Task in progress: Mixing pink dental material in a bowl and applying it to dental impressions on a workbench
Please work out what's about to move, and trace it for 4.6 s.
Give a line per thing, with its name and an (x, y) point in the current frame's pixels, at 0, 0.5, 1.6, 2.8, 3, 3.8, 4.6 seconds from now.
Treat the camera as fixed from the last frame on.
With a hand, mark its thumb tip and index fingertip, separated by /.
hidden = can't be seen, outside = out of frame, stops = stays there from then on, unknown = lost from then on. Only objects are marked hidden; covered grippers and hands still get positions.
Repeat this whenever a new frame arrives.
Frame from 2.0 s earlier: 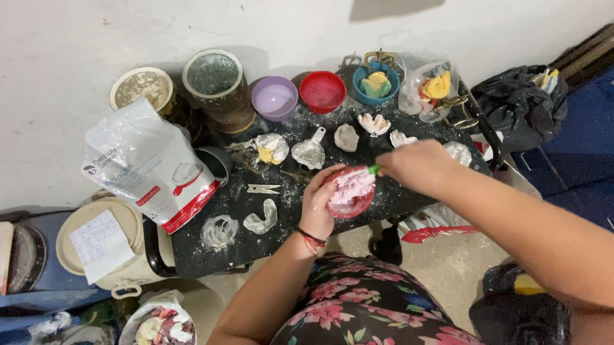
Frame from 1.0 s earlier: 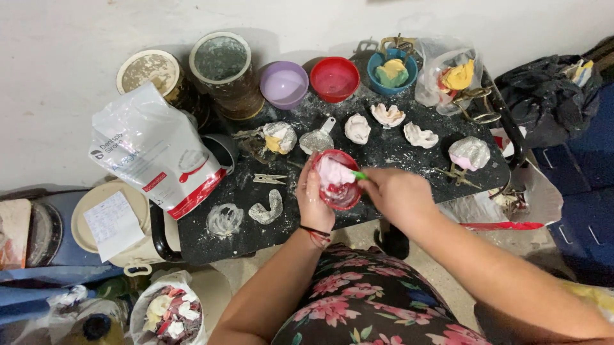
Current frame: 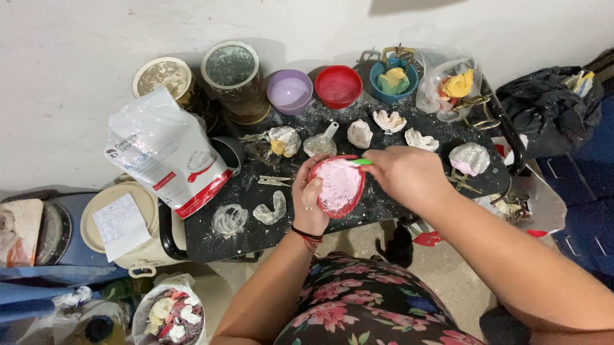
red rubber mixing bowl: (338, 186) (333, 188) (336, 174) (334, 170) (343, 178) (326, 176) (341, 167)
green-handled mixing spatula: (363, 162) (364, 163) (362, 180) (365, 167) (367, 150) (348, 199) (356, 202)
left hand: (321, 182)/(326, 157) (330, 184)/(332, 158) (314, 168)/(307, 160) (328, 166)/(326, 141) (344, 170)/(339, 151) (320, 165)/(307, 157) (326, 155)/(325, 141)
right hand: (364, 171)/(367, 164) (372, 165)/(366, 158) (367, 194)/(361, 186) (372, 174)/(369, 167) (377, 156)/(367, 145) (346, 209)/(347, 199) (357, 211)/(344, 195)

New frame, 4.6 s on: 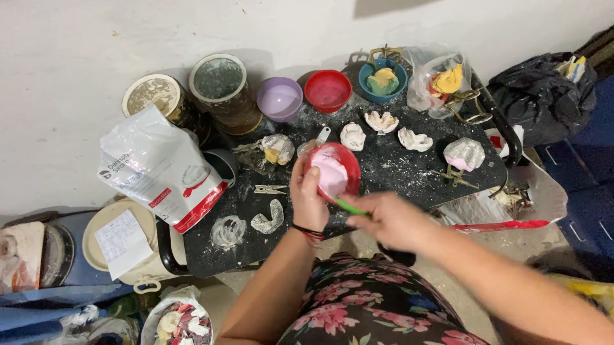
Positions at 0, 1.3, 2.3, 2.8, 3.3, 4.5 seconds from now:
red rubber mixing bowl: (334, 173) (357, 194) (340, 175) (339, 169) (347, 180) (352, 172)
green-handled mixing spatula: (351, 208) (369, 165) (346, 198) (349, 190) (365, 152) (375, 173)
left hand: (317, 163)/(317, 148) (345, 176)/(342, 166) (329, 166)/(322, 147) (334, 168)/(327, 143) (345, 168)/(342, 148) (330, 165)/(325, 149)
right hand: (352, 217)/(339, 201) (371, 167)/(373, 160) (363, 221)/(351, 198) (365, 201)/(355, 186) (380, 157)/(369, 143) (386, 183)/(380, 173)

